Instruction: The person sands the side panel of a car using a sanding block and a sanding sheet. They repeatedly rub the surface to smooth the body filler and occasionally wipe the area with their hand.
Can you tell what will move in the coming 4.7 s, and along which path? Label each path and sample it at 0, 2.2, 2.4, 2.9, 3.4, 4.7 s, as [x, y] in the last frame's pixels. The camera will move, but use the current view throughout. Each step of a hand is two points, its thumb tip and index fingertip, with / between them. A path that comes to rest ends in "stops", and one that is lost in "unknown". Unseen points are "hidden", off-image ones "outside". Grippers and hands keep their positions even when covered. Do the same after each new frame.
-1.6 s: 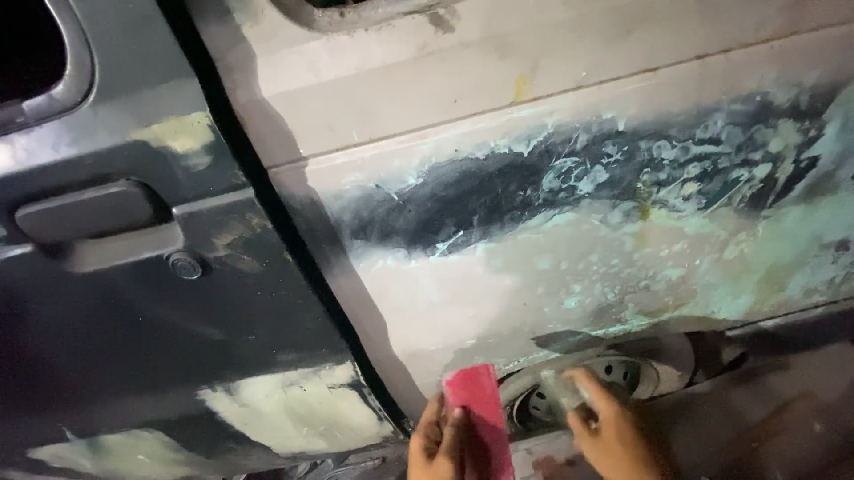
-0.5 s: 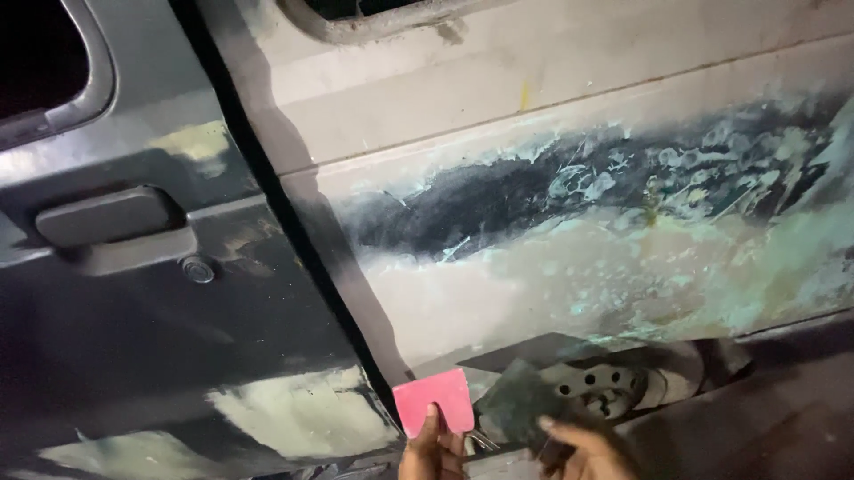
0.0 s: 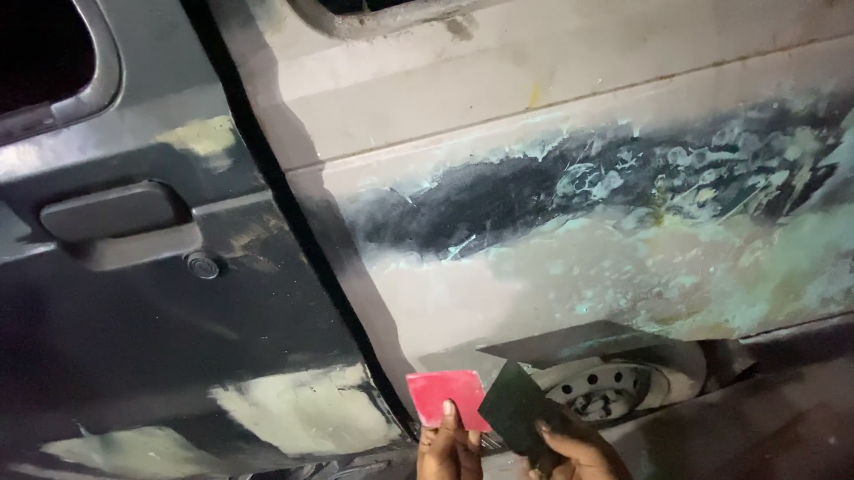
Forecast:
pink plastic spreader: [447, 400] [457, 404] [497, 417] [500, 420] [476, 414] [511, 407]
filler-stained metal scraper: [520, 411] [521, 413] [560, 381] [553, 410] [599, 398] [585, 434]
left hand: [448, 406]/[446, 387] [464, 410]/[461, 393] [485, 418]/[481, 394] [497, 441]/[504, 411] [475, 424]/[473, 412] [490, 432]/[515, 405]
right hand: [538, 423]/[528, 409] [546, 428]/[541, 427] [582, 406]/[562, 414] [568, 421]/[583, 385] [618, 380]/[606, 378] [594, 418]/[594, 403]

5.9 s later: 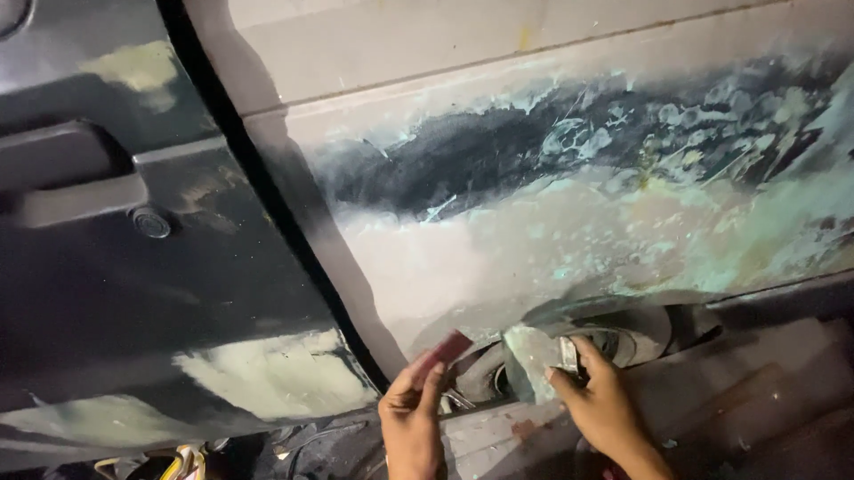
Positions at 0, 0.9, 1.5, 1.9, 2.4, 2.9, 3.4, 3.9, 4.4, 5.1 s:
pink plastic spreader: [440, 357] [497, 371] [472, 370] [493, 365] [489, 387] [466, 371] [472, 377] stops
filler-stained metal scraper: [539, 360] [552, 366] [539, 365] [554, 383] [530, 356] [542, 357] [550, 347] [548, 349] [543, 359] [536, 379]
left hand: [441, 366]/[447, 351] [484, 382]/[499, 360] [464, 370]/[464, 382] [478, 385]/[495, 362] [466, 372]/[476, 364] [450, 367]/[453, 362] [463, 371]/[461, 364] [466, 372]/[460, 367] [467, 372]/[462, 367] [466, 372]/[459, 384]
right hand: [550, 369]/[565, 340] [561, 376]/[558, 347] [553, 367]/[553, 354] [562, 372]/[553, 370] [546, 378]/[545, 354] [550, 367]/[549, 348] [565, 353]/[576, 340] [562, 355]/[564, 332] [553, 367]/[554, 345] [540, 380]/[542, 355]

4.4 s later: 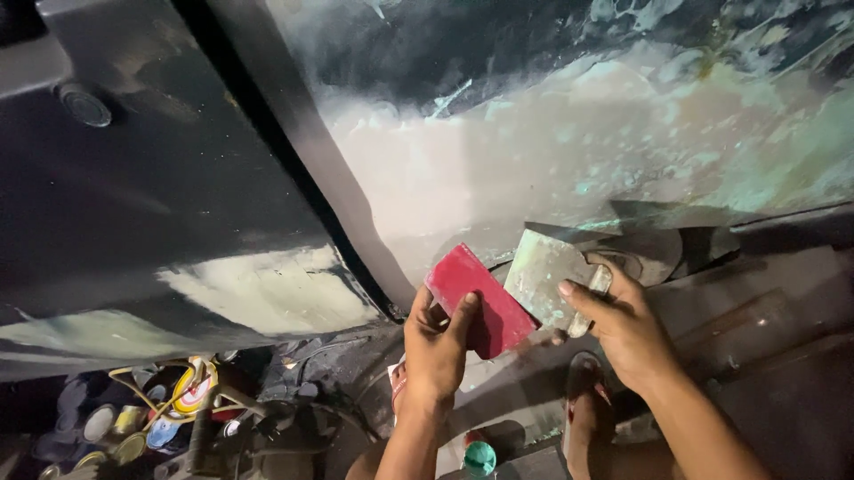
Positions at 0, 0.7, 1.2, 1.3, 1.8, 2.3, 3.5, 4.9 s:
pink plastic spreader: [479, 300] [477, 302] [477, 303] [477, 303] [478, 305] [478, 304] [457, 280] [478, 299]
filler-stained metal scraper: [554, 280] [544, 300] [539, 310] [539, 311] [541, 322] [545, 330] [562, 280] [570, 269]
left hand: [472, 291]/[466, 286] [470, 292]/[462, 304] [470, 292]/[456, 313] [471, 291]/[454, 314] [470, 292]/[451, 319] [472, 290]/[464, 302] [449, 285]/[442, 277] [476, 298]/[474, 289]
right hand: [564, 288]/[566, 266] [549, 301]/[552, 276] [542, 313]/[542, 291] [542, 315]/[543, 293] [544, 323]/[541, 293] [546, 329]/[543, 295] [576, 304]/[575, 283] [596, 279]/[579, 270]

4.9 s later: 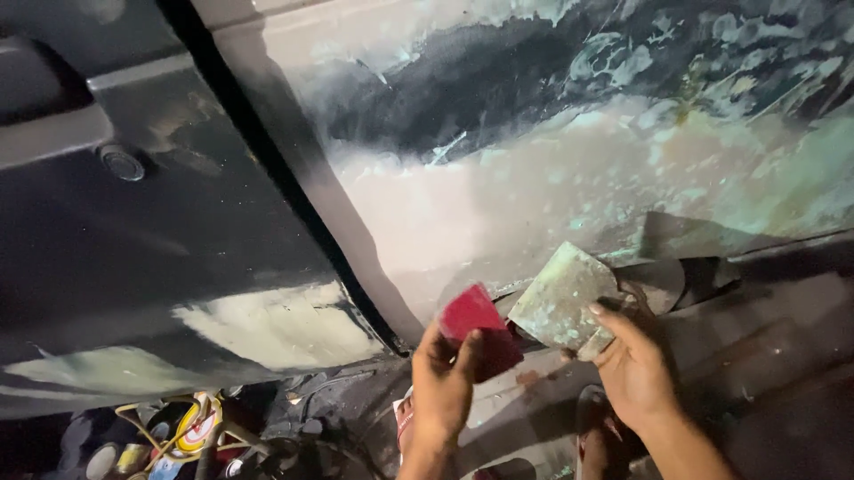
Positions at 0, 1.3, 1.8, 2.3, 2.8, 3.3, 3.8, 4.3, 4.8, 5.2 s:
pink plastic spreader: [479, 332] [444, 317] [475, 325] [478, 337] [474, 335] [466, 324] [488, 342] [474, 321] [503, 332] [470, 328]
filler-stained metal scraper: [567, 301] [538, 352] [542, 313] [569, 288] [507, 331] [480, 343] [496, 318] [486, 343] [540, 289] [577, 299]
left hand: [476, 331]/[475, 322] [439, 319]/[440, 320] [468, 347]/[472, 335] [490, 358]/[473, 313] [475, 353]/[483, 329] [477, 350]/[470, 305] [497, 363]/[482, 311] [488, 352]/[479, 316] [493, 364]/[505, 317] [435, 339]/[465, 324]
right hand: [593, 311]/[577, 302] [548, 344]/[558, 324] [572, 326]/[557, 314] [591, 304]/[575, 290] [547, 347]/[509, 321] [524, 361]/[470, 342] [527, 344]/[486, 318] [527, 363]/[480, 341] [562, 311]/[548, 284] [585, 300]/[582, 290]

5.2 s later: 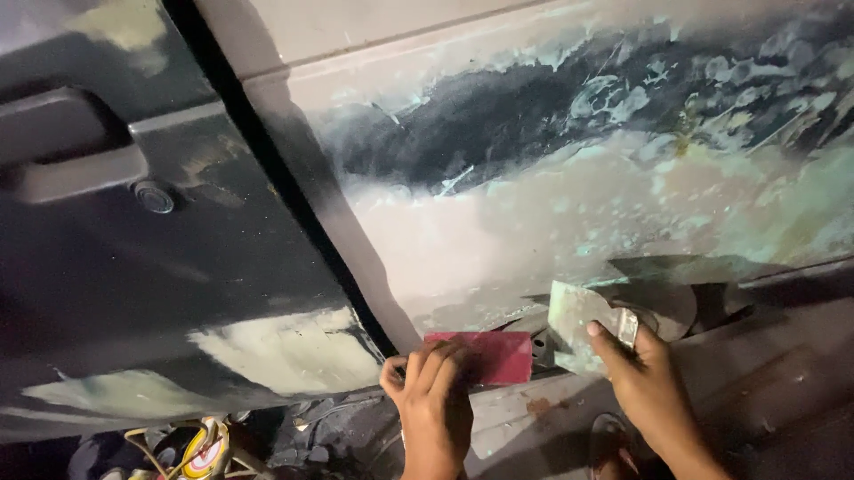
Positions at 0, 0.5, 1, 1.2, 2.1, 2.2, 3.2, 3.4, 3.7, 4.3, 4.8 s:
pink plastic spreader: [480, 357] [458, 356] [444, 341] [444, 345] [480, 353] [469, 349] [474, 351] [458, 346] [475, 353] [483, 357] [494, 361]
filler-stained metal scraper: [587, 328] [584, 338] [545, 349] [533, 359] [586, 323] [590, 324] [577, 333] [563, 343] [564, 343] [583, 319] [558, 342]
left hand: [446, 369]/[475, 354] [442, 361]/[444, 362] [453, 351]/[386, 322] [460, 354]/[415, 336] [491, 363]/[467, 350] [476, 359]/[453, 349] [487, 363]/[464, 345] [469, 358]/[459, 351] [487, 364]/[466, 347] [478, 357]/[480, 349] [489, 358]/[479, 381]
right hand: [596, 330]/[592, 319] [598, 351]/[592, 329] [558, 358]/[555, 350] [539, 362]/[552, 353] [598, 338]/[594, 327] [601, 334]/[598, 321] [584, 344]/[595, 327] [572, 348]/[583, 334] [574, 350]/[596, 328] [594, 330]/[613, 306] [559, 358]/[572, 330]

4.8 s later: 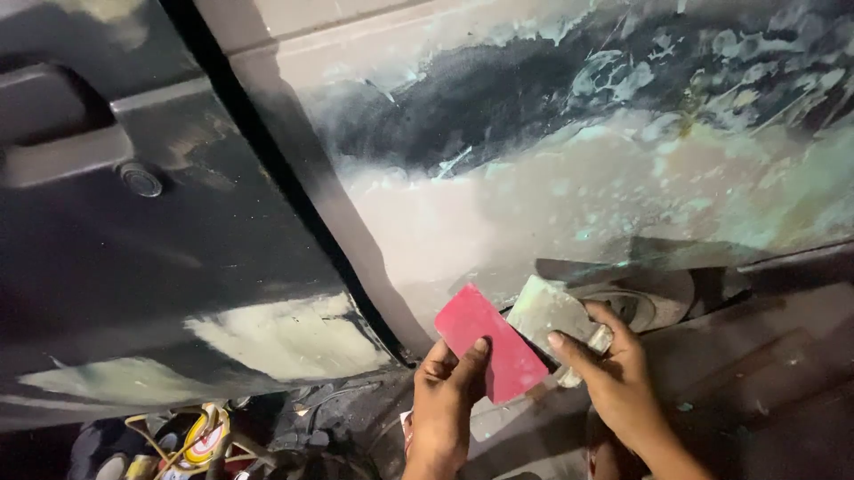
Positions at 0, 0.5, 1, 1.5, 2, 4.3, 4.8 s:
pink plastic spreader: [491, 343] [451, 330] [494, 347] [481, 353] [470, 339] [546, 406] [601, 421]
filler-stained metal scraper: [555, 324] [554, 351] [556, 326] [518, 348] [546, 354] [495, 203] [468, 208]
left hand: [485, 340]/[475, 362] [446, 334]/[448, 332] [492, 342]/[488, 349] [474, 344]/[470, 346] [466, 351]/[470, 331] [488, 414]/[505, 401] [438, 406]/[430, 394]
right hand: [556, 340]/[569, 311] [554, 360]/[557, 328] [577, 323]/[590, 302] [544, 374]/[517, 344] [558, 340]/[575, 332] [528, 232]/[472, 194] [494, 253]/[438, 218]

